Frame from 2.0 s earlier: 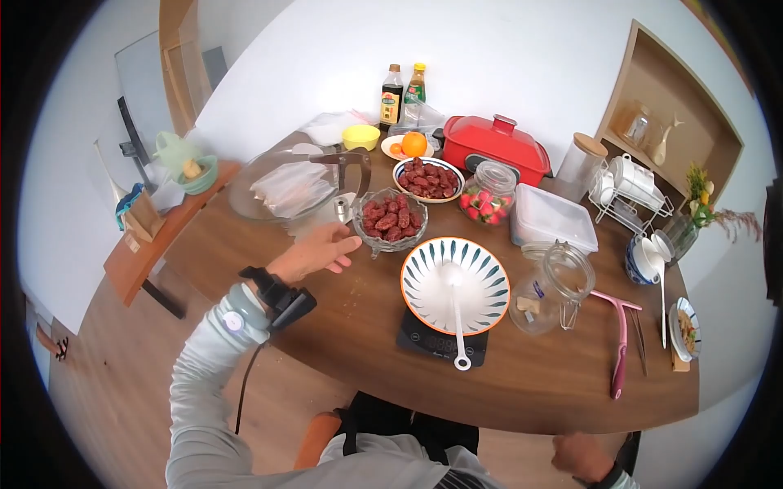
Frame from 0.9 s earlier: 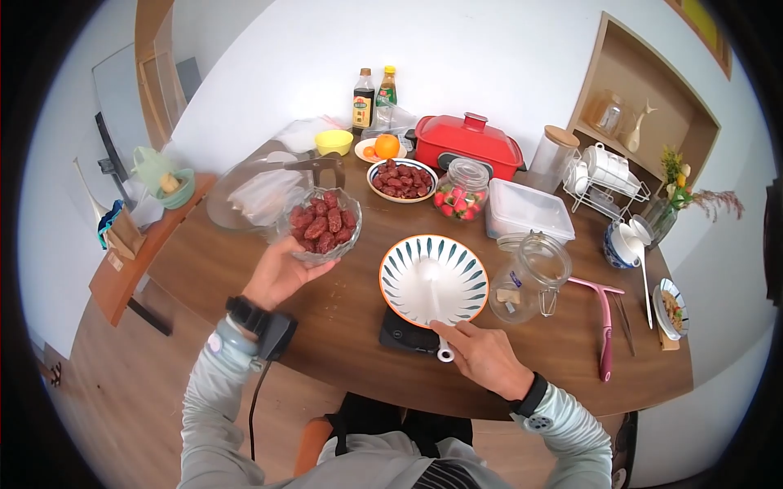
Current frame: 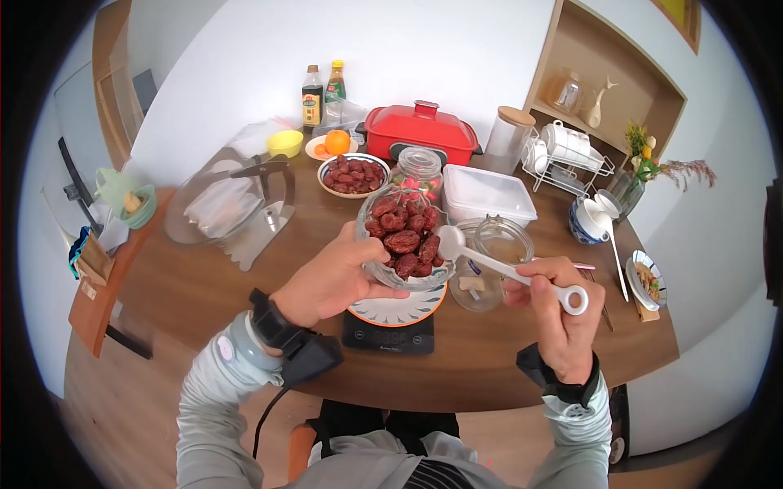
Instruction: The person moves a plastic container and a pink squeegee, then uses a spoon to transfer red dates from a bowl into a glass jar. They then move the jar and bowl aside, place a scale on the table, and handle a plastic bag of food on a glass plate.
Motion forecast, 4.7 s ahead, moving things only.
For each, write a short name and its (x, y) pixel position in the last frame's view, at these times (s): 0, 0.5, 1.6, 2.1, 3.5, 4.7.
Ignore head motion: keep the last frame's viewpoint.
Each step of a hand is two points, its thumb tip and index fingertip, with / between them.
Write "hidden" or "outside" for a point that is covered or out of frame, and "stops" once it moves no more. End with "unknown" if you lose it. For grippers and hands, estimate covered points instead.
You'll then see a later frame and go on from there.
clear glass bowl: (406, 237) (416, 238) (432, 253) (420, 239) (438, 224) (435, 239)
white long-handled spoon: (504, 268) (510, 258) (488, 269) (488, 266) (569, 251) (509, 260)
left hand: (390, 253)/(403, 218) (396, 245)/(412, 231) (404, 264)/(417, 228) (408, 245)/(415, 221) (420, 226)/(425, 216) (412, 244)/(422, 221)
right hand: (540, 276)/(523, 272) (576, 264)/(556, 263) (525, 309)/(518, 293) (536, 279)/(519, 272) (609, 268)/(593, 260) (538, 299)/(531, 283)

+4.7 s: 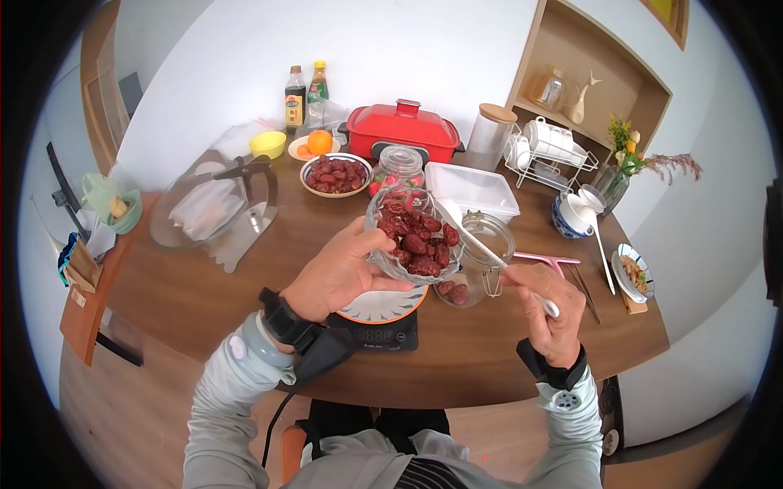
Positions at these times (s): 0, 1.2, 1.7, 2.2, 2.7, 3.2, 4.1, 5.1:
clear glass bowl: (414, 235) (414, 237) (420, 245) (429, 241) (433, 232) (408, 222) (413, 243) (412, 248)
white long-handled spoon: (489, 254) (468, 260) (488, 244) (489, 241) (500, 231) (519, 261) (476, 245) (472, 251)
left hand: (391, 240)/(401, 217) (393, 241)/(402, 221) (402, 246)/(411, 226) (414, 243)/(422, 219) (417, 227)/(426, 219) (386, 226)/(398, 209) (387, 236)/(406, 231) (394, 250)/(408, 231)
right hand: (518, 292)/(511, 277) (497, 289)/(489, 272) (536, 258)/(517, 249) (542, 254)/(521, 245) (551, 249)/(532, 240) (545, 286)/(538, 274) (513, 268)/(502, 259) (525, 259)/(504, 254)

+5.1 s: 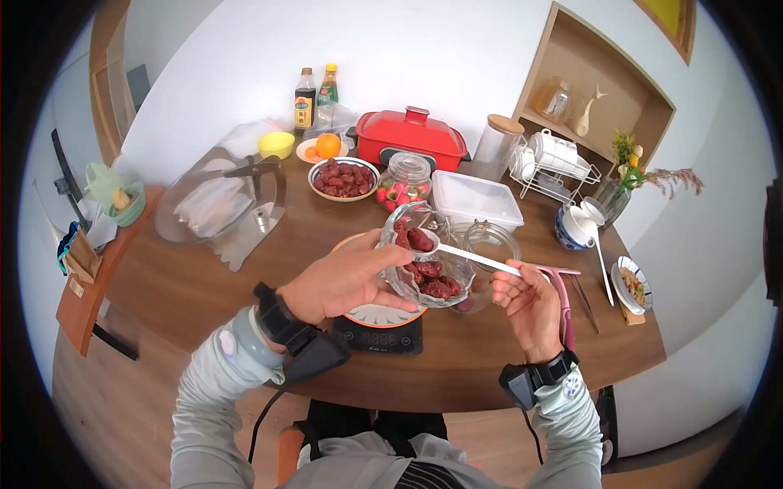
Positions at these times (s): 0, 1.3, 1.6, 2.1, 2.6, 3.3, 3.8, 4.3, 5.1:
clear glass bowl: (425, 254) (424, 244) (415, 243) (421, 238) (431, 233) (421, 232) (426, 243) (429, 252) (437, 241)
white long-handled spoon: (480, 259) (508, 284) (495, 261) (482, 258) (494, 259) (552, 256) (497, 276) (484, 271) (548, 242)
left hand: (408, 255)/(420, 237) (406, 246)/(415, 234) (403, 229)/(419, 230) (404, 237)/(415, 225) (412, 233)/(424, 223) (400, 232)/(417, 222) (404, 243)/(415, 226) (412, 251)/(423, 238) (412, 240)/(421, 233)
right hand: (530, 268)/(511, 262) (546, 305)/(537, 296) (532, 252)/(515, 258) (529, 257)/(510, 255) (545, 266)/(528, 262) (585, 267)/(572, 263) (529, 301)/(520, 293) (532, 280)/(515, 275) (594, 267)/(578, 260)

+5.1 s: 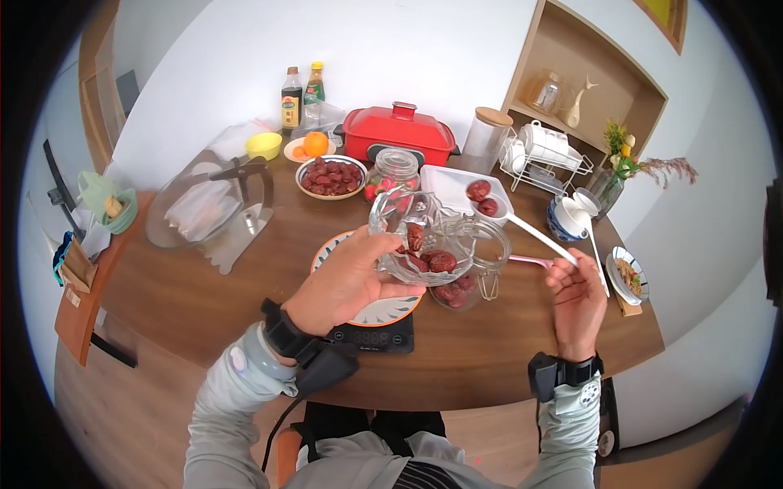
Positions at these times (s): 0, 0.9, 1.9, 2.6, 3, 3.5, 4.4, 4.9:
clear glass bowl: (421, 237) (413, 248) (435, 241) (421, 246) (416, 252) (424, 252) (423, 253) (429, 259)
white long-handled spoon: (538, 235) (472, 293) (509, 243) (493, 273) (484, 294) (490, 267) (475, 290) (476, 277)
left hand: (395, 237)/(405, 230) (400, 250)/(405, 232) (408, 238)/(421, 234) (398, 245)/(410, 230) (397, 247)/(408, 241) (404, 251)/(416, 247) (398, 255)/(407, 239) (411, 263)/(414, 244)
right hand: (586, 260)/(570, 252) (519, 301)/(501, 295) (569, 263)/(553, 255) (528, 301)/(520, 289) (540, 297)/(520, 295) (554, 272)/(536, 268) (513, 312)/(501, 301) (535, 283)/(512, 281)

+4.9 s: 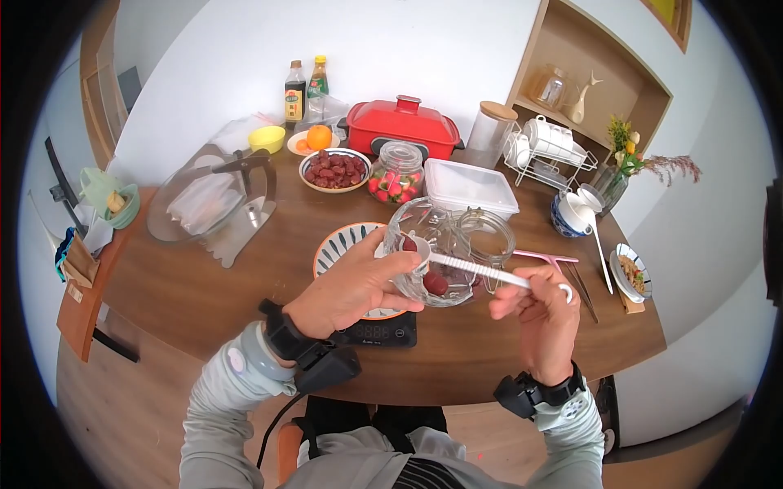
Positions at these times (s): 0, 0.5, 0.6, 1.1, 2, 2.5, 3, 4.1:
clear glass bowl: (433, 252) (433, 246) (432, 247) (432, 246) (416, 238) (413, 244) (414, 254) (386, 223)
white long-handled spoon: (481, 270) (478, 264) (477, 268) (478, 271) (545, 242) (482, 281) (472, 285) (547, 233)
left hand: (415, 256)/(418, 237) (415, 248)/(419, 235) (412, 248)/(420, 234) (413, 246)/(420, 237) (390, 237)/(404, 221) (386, 253)/(390, 219) (390, 252)/(403, 238) (350, 228)/(371, 215)
right hand: (540, 277)/(517, 275) (535, 273)/(516, 269) (536, 275)/(516, 273) (534, 280)/(516, 275) (590, 264)/(575, 257) (520, 313)/(511, 298) (531, 289)/(508, 286) (593, 260)/(577, 251)

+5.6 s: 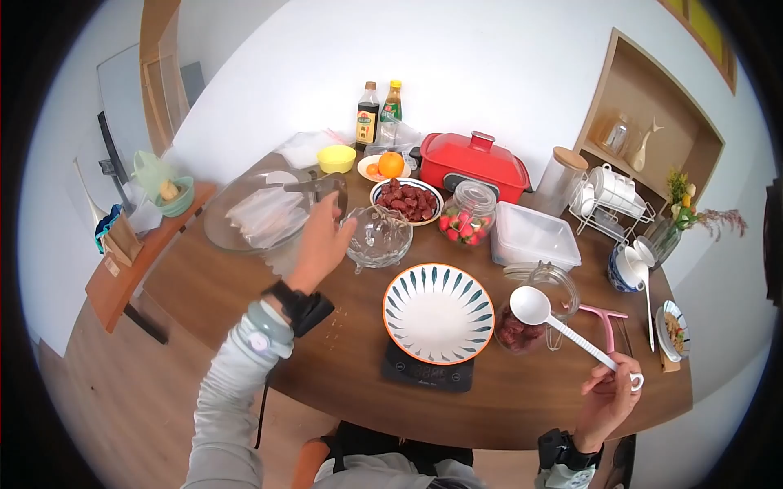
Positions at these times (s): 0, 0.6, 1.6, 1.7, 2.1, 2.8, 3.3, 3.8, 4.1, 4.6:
white long-handled spoon: (576, 339) (541, 362) (532, 359) (533, 360) (536, 375) (586, 354) (634, 322) (607, 347) (597, 346) (612, 350)
blue-striped ceramic bowl of red dates: (406, 202) (406, 202) (410, 197) (409, 191) (397, 160) (414, 192) (523, 296) (523, 319) (518, 321) (523, 314)
left hand: (353, 223)/(336, 199) (392, 176)/(381, 177) (370, 189)/(363, 186) (368, 184)/(363, 179) (350, 156)/(351, 153) (346, 182)/(358, 178) (474, 305)/(482, 267) (477, 326)/(486, 282) (472, 324)/(483, 282) (480, 319)/(487, 283)
right hand: (630, 365)/(616, 355) (598, 379)/(583, 371) (583, 373)/(569, 364) (585, 375)/(573, 364) (594, 391)/(581, 378) (640, 382)/(627, 370) (673, 367)/(662, 347) (631, 379)/(623, 366) (621, 376)/(610, 363) (652, 378)/(639, 365)

